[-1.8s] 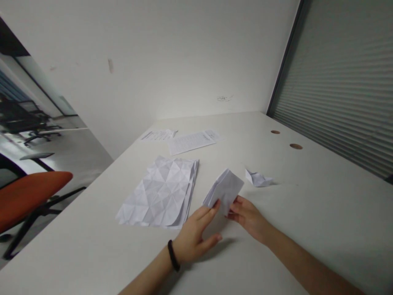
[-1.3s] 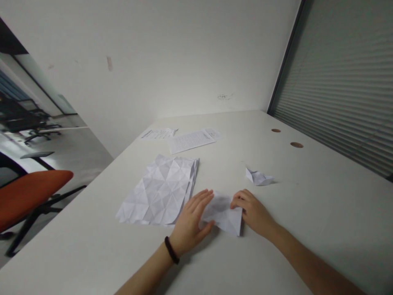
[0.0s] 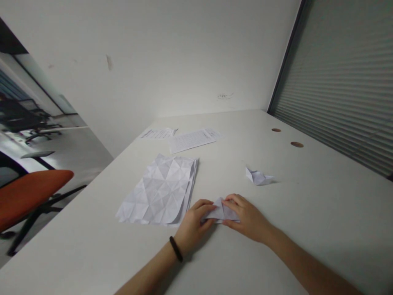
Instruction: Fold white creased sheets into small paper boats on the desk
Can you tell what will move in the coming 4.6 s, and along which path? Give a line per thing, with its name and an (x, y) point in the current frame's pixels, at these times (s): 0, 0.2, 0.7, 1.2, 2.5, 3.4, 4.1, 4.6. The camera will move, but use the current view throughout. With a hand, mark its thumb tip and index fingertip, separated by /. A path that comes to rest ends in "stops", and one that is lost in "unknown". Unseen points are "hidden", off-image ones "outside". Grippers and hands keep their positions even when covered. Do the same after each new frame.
white creased paper sheet / paper boat: (220, 211) (216, 210) (219, 216) (219, 223) (222, 216) (222, 222) (226, 211) (223, 212)
left hand: (212, 218)/(219, 208) (212, 217)/(214, 201) (211, 215)/(213, 195) (207, 220)/(219, 201) (216, 216)/(217, 222) (216, 213)/(217, 213) (220, 226)/(225, 210) (212, 226)/(221, 219)
right hand: (224, 222)/(220, 203) (224, 217)/(217, 201) (226, 211)/(220, 204) (230, 217)/(221, 210) (225, 213)/(225, 217) (223, 216)/(221, 206) (233, 215)/(221, 208) (239, 225)/(216, 208)

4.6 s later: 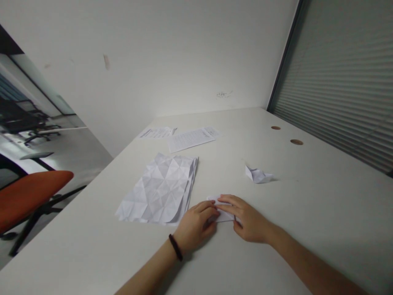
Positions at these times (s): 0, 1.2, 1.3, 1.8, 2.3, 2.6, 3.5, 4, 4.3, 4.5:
white creased paper sheet / paper boat: (222, 210) (218, 212) (220, 215) (221, 212) (219, 214) (219, 214) (223, 219) (222, 210) stops
left hand: (212, 224)/(220, 217) (214, 215)/(219, 204) (212, 215)/(218, 203) (218, 222)/(226, 211) (216, 212)/(217, 217) (213, 210)/(218, 204) (217, 214)/(219, 206) stops
right hand: (239, 223)/(216, 207) (223, 213)/(216, 207) (225, 210)/(217, 206) (230, 218)/(222, 212) (223, 212)/(224, 217) (221, 209)/(217, 202) (225, 218)/(221, 208) (221, 213)/(218, 200) (220, 212)/(220, 201) (220, 210)/(221, 197)

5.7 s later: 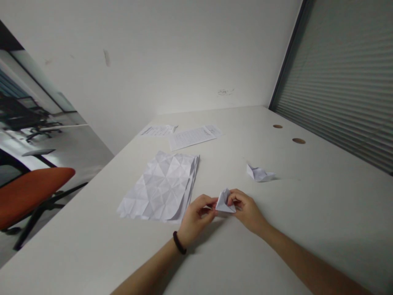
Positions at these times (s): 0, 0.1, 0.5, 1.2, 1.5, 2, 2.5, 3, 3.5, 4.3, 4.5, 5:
left hand: (219, 211)/(222, 203) (218, 211)/(222, 202) (219, 213)/(223, 203) (211, 205)/(213, 204) (214, 210)/(217, 207) (220, 219)/(219, 220) (219, 210)/(214, 214) (219, 213)/(219, 214) (220, 212)/(219, 216) (219, 208)/(218, 214) (219, 207)/(219, 202) (218, 208)/(222, 199)
right hand: (226, 209)/(230, 208) (224, 211)/(230, 208) (221, 214)/(226, 211) (226, 211)/(220, 207) (225, 209)/(220, 208) (228, 217)/(227, 218) (227, 208)/(231, 214) (226, 213)/(223, 210) (222, 212)/(223, 215) (223, 207)/(223, 212) (224, 205)/(220, 200) (226, 209)/(224, 200)

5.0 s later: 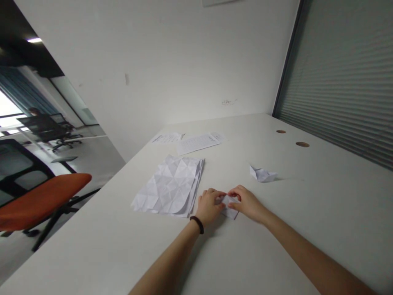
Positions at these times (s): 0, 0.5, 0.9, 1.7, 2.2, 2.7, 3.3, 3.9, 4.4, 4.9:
white creased paper sheet / paper boat: (229, 206) (231, 198) (230, 204) (229, 201) (229, 201) (227, 202) (232, 201) (234, 200) (229, 196) (236, 186)
left hand: (223, 205)/(226, 197) (224, 201)/(228, 195) (220, 204)/(227, 206) (225, 206)/(226, 207) (225, 207)/(226, 192) (224, 209)/(229, 197) (228, 203)/(232, 201) (229, 200)/(233, 200) (209, 194)/(213, 196) (210, 193)/(213, 185)
right hand: (230, 206)/(228, 197) (227, 202)/(229, 194) (233, 206)/(229, 210) (231, 204)/(230, 207) (230, 201)/(228, 197) (229, 207)/(227, 200) (235, 201)/(233, 200) (235, 201)/(235, 202) (245, 193)/(245, 197) (252, 187)/(252, 190)

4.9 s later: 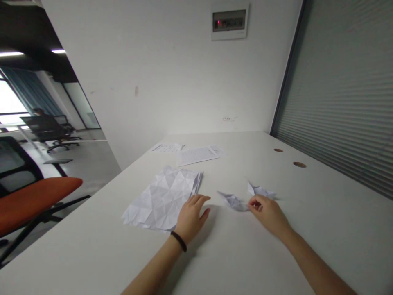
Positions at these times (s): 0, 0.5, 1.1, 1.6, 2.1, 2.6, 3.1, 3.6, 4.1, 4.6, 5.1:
white creased paper sheet / paper boat: (234, 202) (258, 191) stops
white creased paper sheet: (165, 198) (165, 198) (166, 201) (183, 206) (216, 237) (219, 233) (231, 247) (233, 240) (236, 230) (227, 230) (218, 225)
left hand: (207, 209)/(210, 200) (181, 235)/(183, 205) (170, 233)/(174, 222) (207, 223)/(208, 229) (200, 210)/(192, 193) (195, 205)/(187, 184) (195, 216)/(203, 221) (220, 237)/(229, 222) (223, 233)/(229, 217) (218, 230)/(225, 216) (207, 206)/(197, 188)
right hand: (251, 205)/(250, 208) (260, 195)/(261, 191) (247, 203)/(244, 200) (244, 198)/(241, 191) (237, 212)/(234, 199) (244, 207)/(244, 186) (255, 206)/(245, 203) (243, 224)/(237, 201) (249, 210)/(240, 191) (232, 231)/(228, 224) (233, 232)/(228, 215)

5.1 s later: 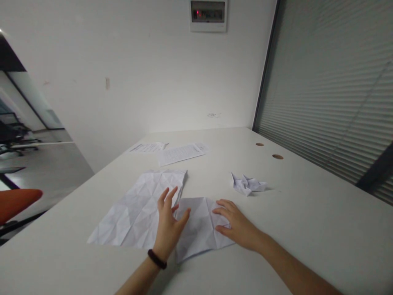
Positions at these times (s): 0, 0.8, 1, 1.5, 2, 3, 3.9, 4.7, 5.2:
white creased paper sheet: (201, 225) (212, 222) (212, 224) (208, 226) (213, 207) (213, 209) (203, 210) (209, 224) (210, 227)
left hand: (189, 207)/(179, 189) (203, 232)/(208, 223) (192, 221)/(200, 214) (195, 229)/(202, 207) (201, 220)/(198, 197) (201, 224)/(205, 223) (196, 213)/(184, 189) (192, 228)/(208, 212) (211, 239)/(209, 220)
right hand: (217, 229)/(212, 213) (226, 226)/(219, 220) (227, 212)/(223, 214) (222, 225)/(218, 203) (222, 201)/(219, 193) (231, 215)/(221, 210) (217, 218)/(210, 206) (230, 217)/(213, 210) (223, 236)/(208, 231)

